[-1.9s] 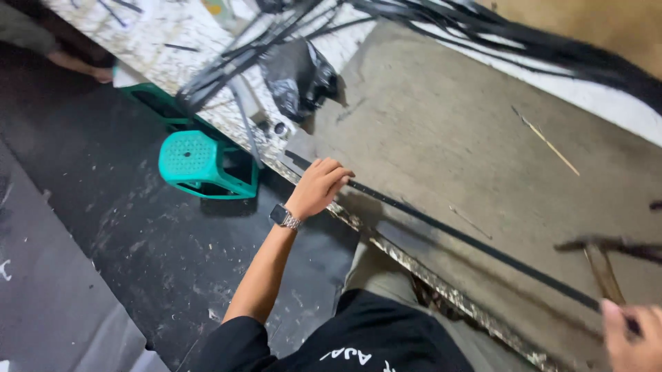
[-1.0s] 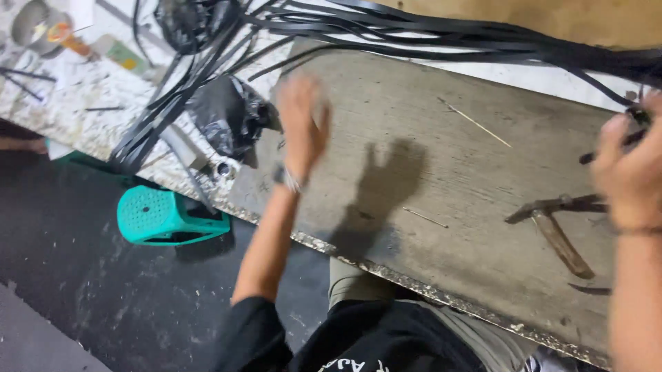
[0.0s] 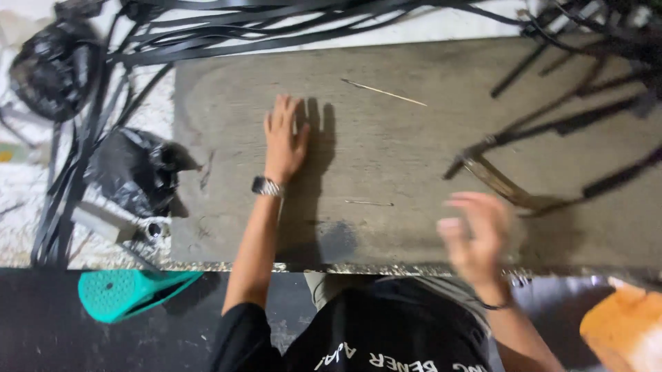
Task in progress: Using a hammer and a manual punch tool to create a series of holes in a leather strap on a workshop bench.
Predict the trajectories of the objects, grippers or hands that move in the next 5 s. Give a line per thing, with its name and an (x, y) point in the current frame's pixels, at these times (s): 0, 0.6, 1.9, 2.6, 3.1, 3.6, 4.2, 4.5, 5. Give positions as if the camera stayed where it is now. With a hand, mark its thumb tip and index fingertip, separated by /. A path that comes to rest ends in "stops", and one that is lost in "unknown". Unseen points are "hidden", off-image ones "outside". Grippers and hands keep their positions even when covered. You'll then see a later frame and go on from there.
long black leather strap: (615, 181) (615, 181) (613, 198) (603, 227) (533, 229) (485, 228) (477, 227) (474, 233) (447, 243)
left hand: (307, 126)/(299, 99) (369, 174)/(377, 161) (582, 237)/(579, 216) (529, 280)/(534, 289) (357, 259)/(357, 255) (345, 232)/(352, 224) (361, 234)/(364, 221) (371, 235)/(376, 223) (387, 237)/(392, 223)

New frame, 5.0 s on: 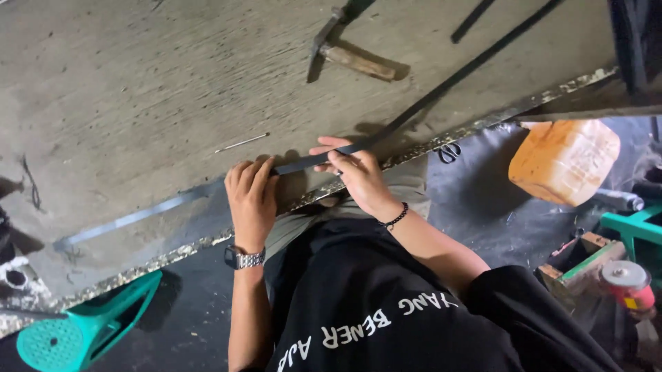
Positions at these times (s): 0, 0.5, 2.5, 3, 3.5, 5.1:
long black leather strap: (336, 154) (343, 148) (355, 133) (355, 118) (349, 123) hidden
left hand: (276, 174)/(272, 157) (271, 174)/(274, 157) (254, 174)/(241, 165) (150, 198)/(145, 200) (109, 222)/(120, 211) unknown
right hand: (330, 154)/(322, 139) (397, 119)/(379, 111) unknown

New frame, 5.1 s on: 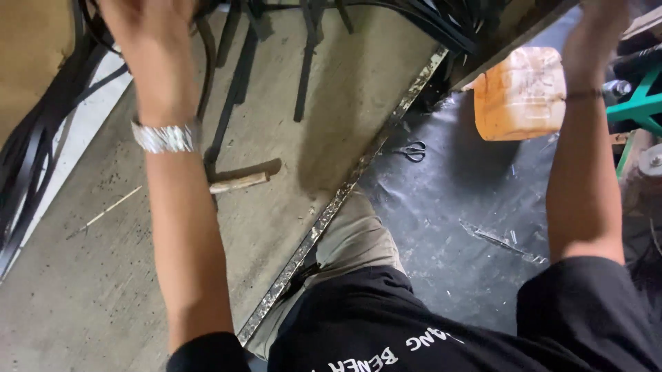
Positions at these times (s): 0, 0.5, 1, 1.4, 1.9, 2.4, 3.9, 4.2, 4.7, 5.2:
long black leather strap: hidden hidden hidden (309, 12) (303, 8) (312, 6) (193, 81) (190, 76) (190, 70) (187, 69)

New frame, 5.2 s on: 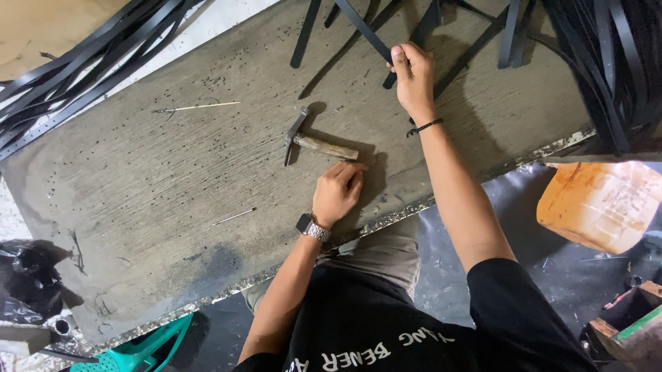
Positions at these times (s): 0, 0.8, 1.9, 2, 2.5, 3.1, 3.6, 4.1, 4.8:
long black leather strap: (357, 21) (350, 37) (371, 117) (373, 125) (357, 95) (344, 121) (286, 188) (229, 250) (219, 251)
left hand: (357, 174)/(366, 171) (357, 176)/(365, 170) (357, 175)/(365, 169) (356, 174)/(364, 168) (348, 173)/(363, 172) (337, 193)/(346, 182) (273, 263)/(287, 293) (179, 319)/(198, 323) (96, 328)/(115, 332)
right hand: (396, 50)/(393, 66) (396, 50)/(397, 69) (390, 54)/(392, 80) (391, 69)/(393, 91) (321, 243)/(337, 256) (374, 198)/(378, 180) (303, 192)/(297, 182) (284, 183)/(275, 185) (333, 178)/(331, 179)

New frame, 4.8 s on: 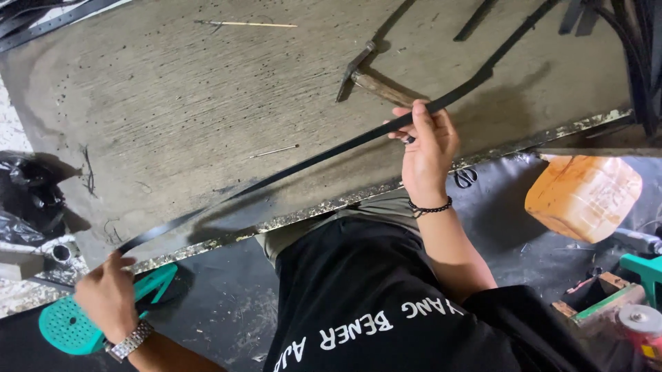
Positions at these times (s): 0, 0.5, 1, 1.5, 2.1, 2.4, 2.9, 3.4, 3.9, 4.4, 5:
long black leather strap: (269, 181) (240, 188) (229, 180) (307, 154) (301, 150) stops
left hand: (114, 254)/(133, 261) (38, 274)/(58, 270) unknown
right hand: (417, 109)/(412, 110) (409, 120)/(403, 114) (449, 112)/(443, 108) (485, 96)/(492, 92) (472, 101)/(473, 93) (473, 102)/(475, 97) (477, 106)/(479, 103) (476, 104)/(476, 100) (475, 103)/(475, 98) (476, 104)/(476, 97) (477, 102)/(478, 103)

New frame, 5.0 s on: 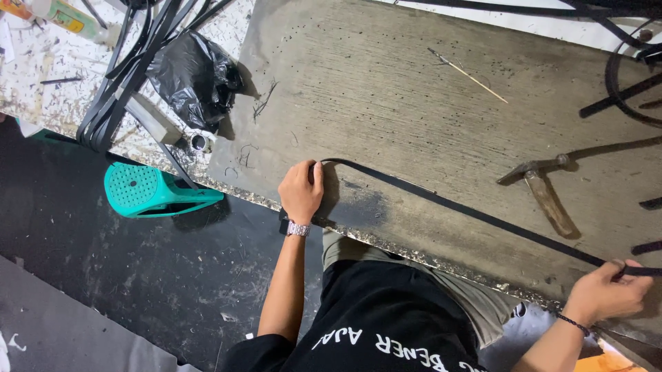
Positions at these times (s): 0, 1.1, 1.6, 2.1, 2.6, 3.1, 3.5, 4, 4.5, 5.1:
long black leather strap: (437, 198) (437, 199) (440, 199) (455, 204) (480, 216) (485, 213) (474, 221) (458, 212) stops
left hand: (318, 164)/(316, 165) (318, 164)/(316, 165) (318, 164)/(316, 165) (322, 164)/(322, 164) (374, 187)/(372, 178) (417, 219)/(419, 206) (410, 213)/(408, 203) (365, 199)/(361, 188) (363, 192)/(360, 187) (361, 191)/(359, 188)
right hand: (623, 269)/(624, 271) (622, 268)/(626, 266) (623, 265)/(622, 277) (649, 276)/(658, 270) outside (460, 227)/(467, 203) (465, 225)/(469, 214) (516, 228)/(512, 219) stops

